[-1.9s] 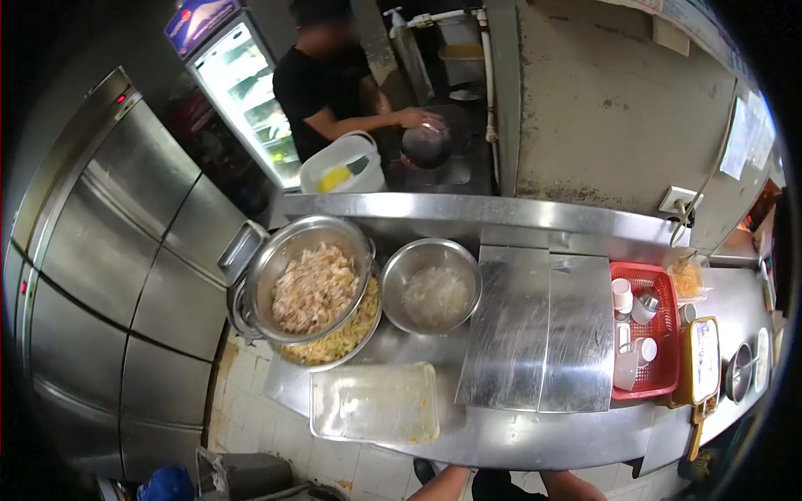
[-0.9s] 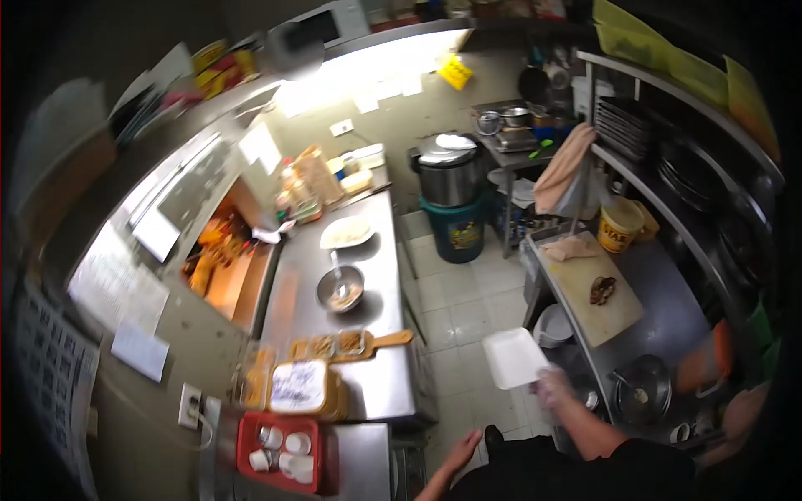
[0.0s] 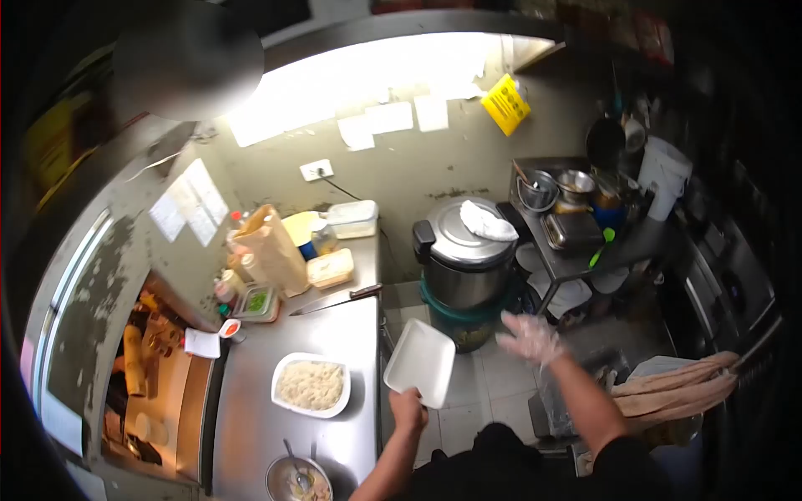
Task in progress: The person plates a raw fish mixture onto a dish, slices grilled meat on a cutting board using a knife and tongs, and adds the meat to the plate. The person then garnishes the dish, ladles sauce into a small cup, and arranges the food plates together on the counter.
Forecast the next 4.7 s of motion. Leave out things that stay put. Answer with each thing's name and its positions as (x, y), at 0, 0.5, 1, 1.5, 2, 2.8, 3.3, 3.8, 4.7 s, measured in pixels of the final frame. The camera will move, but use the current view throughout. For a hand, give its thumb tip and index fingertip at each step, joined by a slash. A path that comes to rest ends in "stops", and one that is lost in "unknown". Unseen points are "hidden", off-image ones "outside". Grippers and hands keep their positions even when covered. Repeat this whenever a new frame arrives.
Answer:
white rectangular plate: (420, 362) (410, 226) (423, 186) (425, 257) (430, 427) outside outside outside outside
white wiping cloth: (486, 222) (481, 218) (424, 206) (448, 278) hidden hidden hidden hidden hidden
steel mixing bowl: (298, 482) (298, 482) (298, 482) (298, 482) (298, 482) (298, 482) outside outside outside
metal spoon: (293, 461) (293, 461) (293, 461) (293, 461) (293, 461) (293, 461) (301, 500) outside outside
left hand: (418, 391)/(411, 378) (416, 258)/(402, 245) (428, 216)/(413, 209) (441, 277)/(427, 277) (459, 439)/(443, 443) outside outside outside outside
right hand: (501, 340)/(507, 316) (461, 210)/(459, 205) (410, 200)/(401, 194) (427, 264)/(417, 260) (442, 220)/(440, 209) (275, 469)/(280, 469) (309, 489)/(306, 496) outside outside

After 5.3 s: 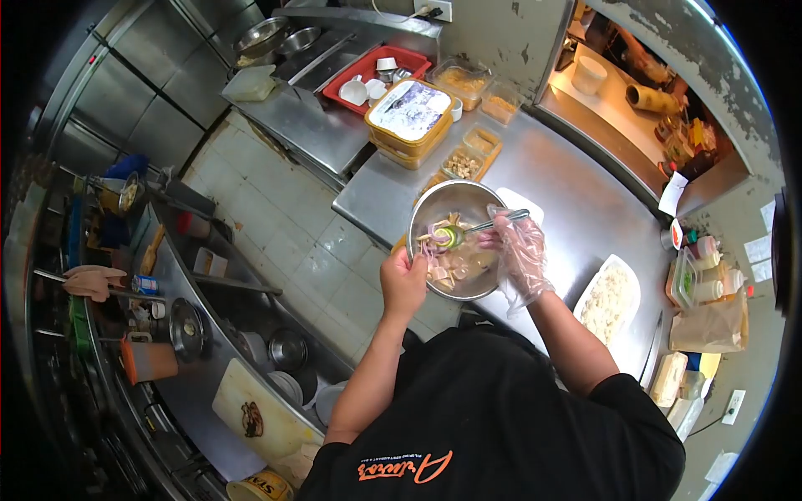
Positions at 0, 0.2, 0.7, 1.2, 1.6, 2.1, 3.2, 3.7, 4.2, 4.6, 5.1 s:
steel mixing bowl: (460, 239) (454, 237) (456, 241) (456, 240) (464, 243) (466, 240) (442, 245) (464, 247) (462, 241) (459, 245) (485, 226)
metal spoon: (482, 227) (502, 214) (527, 193) (514, 197) (488, 214) (493, 209) (452, 229) (472, 239) (513, 210) (530, 200) (525, 200)
left hand: (421, 254)/(426, 262) (413, 254)/(421, 253) (419, 259)/(423, 265) (417, 260)/(422, 265) (424, 260)/(427, 270) (426, 257)/(431, 256) (398, 265)/(404, 267) (423, 261)/(425, 271) (426, 253)/(431, 257) (424, 258)/(428, 263) (453, 236)/(452, 242)
right hand: (500, 216)/(496, 215) (528, 204)/(522, 205) (541, 185)/(539, 186) (530, 195)/(526, 191) (503, 215)/(498, 211) (538, 194)/(532, 186) (473, 220)/(464, 207) (489, 243)/(486, 236) (544, 212)/(543, 211) (551, 206)/(549, 204) (524, 212)/(516, 209)

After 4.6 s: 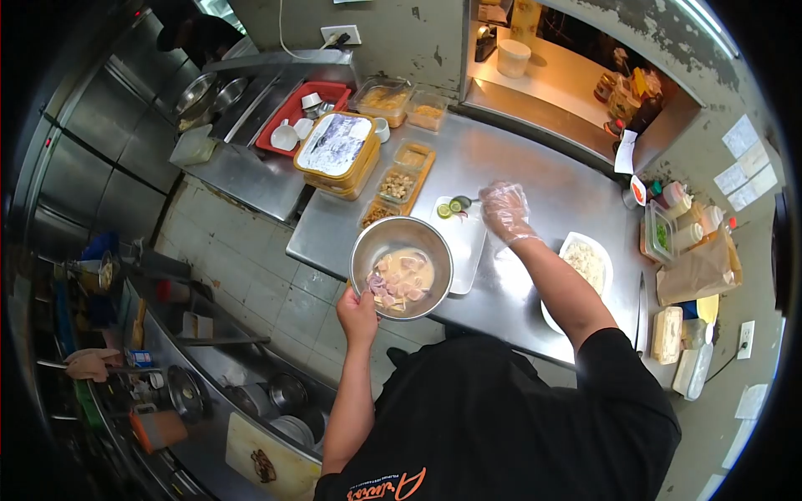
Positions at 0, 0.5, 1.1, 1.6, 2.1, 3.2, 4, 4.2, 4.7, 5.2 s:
steel mixing bowl: (401, 267) (424, 242) (428, 230) (434, 222) (441, 210) (427, 226) (411, 233) stops
metal spoon: (470, 202) (464, 204) (456, 207) (454, 229) (462, 212) (475, 236) (474, 228) (475, 233) (471, 233) (469, 237)
left hand: (368, 288)/(374, 292) (391, 260)/(392, 267) (400, 250)/(397, 259) (415, 250)/(412, 260) (420, 237)/(416, 247) (406, 255)/(403, 265) (391, 260)/(389, 272) stops
right hand: (489, 204)/(487, 202) (455, 220)/(447, 219) (474, 210)/(470, 209) (480, 227)/(472, 227) (480, 215)/(477, 215) (505, 249)/(500, 245) (500, 244)/(494, 240) (503, 247)/(498, 244) (496, 248)/(492, 247) (497, 250)/(493, 248)

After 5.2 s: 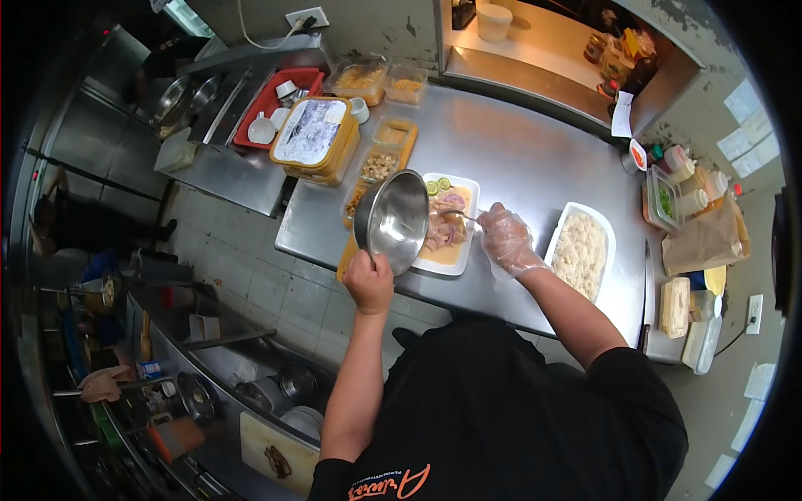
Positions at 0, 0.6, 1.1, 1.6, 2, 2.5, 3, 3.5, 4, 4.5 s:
steel mixing bowl: (392, 223) (389, 227) (362, 241) (339, 250) (322, 252) (323, 265) (315, 263) (361, 322) (369, 306) (366, 307)
metal spoon: (459, 214) (469, 218) (465, 234) (457, 230) (463, 219) (451, 227) (448, 215) (443, 203) (452, 230) (444, 209)
left hand: (372, 252)/(372, 264) (370, 260)/(370, 273) (344, 276)/(347, 282) (323, 285)/(327, 292) (309, 285)/(315, 290) (309, 295)/(316, 296) (305, 311)/(306, 317) (346, 360)/(340, 357) (356, 340)/(352, 340) (355, 347)/(351, 342)
right hand: (489, 227)/(484, 225) (494, 228)/(488, 222) (497, 245)/(494, 242) (486, 248)/(484, 247) (484, 228)/(481, 223) (480, 234)/(471, 228) (510, 219)/(494, 211) (475, 201)/(468, 201) (496, 220)/(482, 222) (480, 207)/(469, 205)

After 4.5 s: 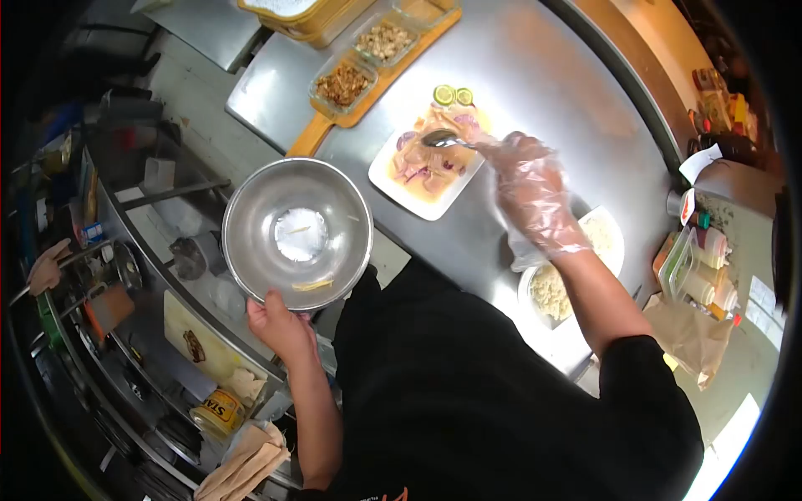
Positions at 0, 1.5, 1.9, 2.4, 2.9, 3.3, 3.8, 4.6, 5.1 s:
steel mixing bowl: (297, 234) (146, 119) (380, 73) (437, 51) (126, 174) (120, 303) (124, 294) (101, 201) (76, 149)
metal spoon: (451, 140) (147, 128) (396, 140) (493, 149) (157, 168) (116, 272) (99, 249) (68, 156) hidden
shallow steel bowl: (130, 266) (130, 266) (130, 266) (130, 266) (130, 266) (130, 266) (130, 261) (110, 184) (89, 133)
metal spoon with margarine: (125, 280) (125, 280) (125, 280) (125, 280) (125, 280) (125, 280) (93, 241) (65, 160) hidden
left hand: (269, 287)/(266, 278) (137, 157)/(145, 175) (320, 110)/(303, 125) (369, 99)/(359, 111) (135, 211)/(147, 222) (132, 316)/(138, 316) (130, 309)/(133, 307) (101, 206)/(105, 212) (75, 159)/(77, 163)
right hand: (503, 164)/(489, 153) (160, 132)/(152, 130) (447, 193)/(430, 171) (529, 208)/(529, 191) (164, 169)/(176, 164) (115, 259)/(120, 253) (99, 237)/(106, 231) (72, 146)/(77, 148) (41, 185)/(42, 185)

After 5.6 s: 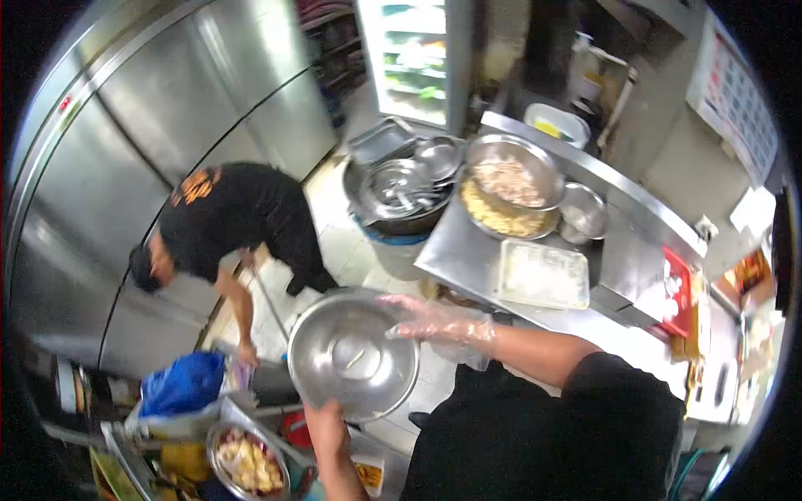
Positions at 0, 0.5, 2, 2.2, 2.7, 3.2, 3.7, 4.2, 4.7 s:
steel mixing bowl: (352, 357) (575, 84) hidden hidden hidden hidden hidden hidden hidden
shallow steel bowl: (356, 343) (573, 91) hidden hidden hidden hidden hidden hidden hidden
metal tongs: hidden hidden hidden hidden hidden (371, 146) outside outside outside
left hand: (339, 402)/(318, 373) (465, 185)/(432, 170) (514, 455)/(516, 464) (503, 461)/(510, 463) (547, 463)/(551, 459) (484, 432)/(486, 435) outside outside outside
right hand: (395, 336)/(388, 299) (598, 111)/(596, 106) (531, 80)/(528, 70) (475, 81)/(467, 72) (423, 198)/(425, 193) (378, 141)/(376, 135) outside (154, 489)/(148, 482) (144, 472)/(141, 465)

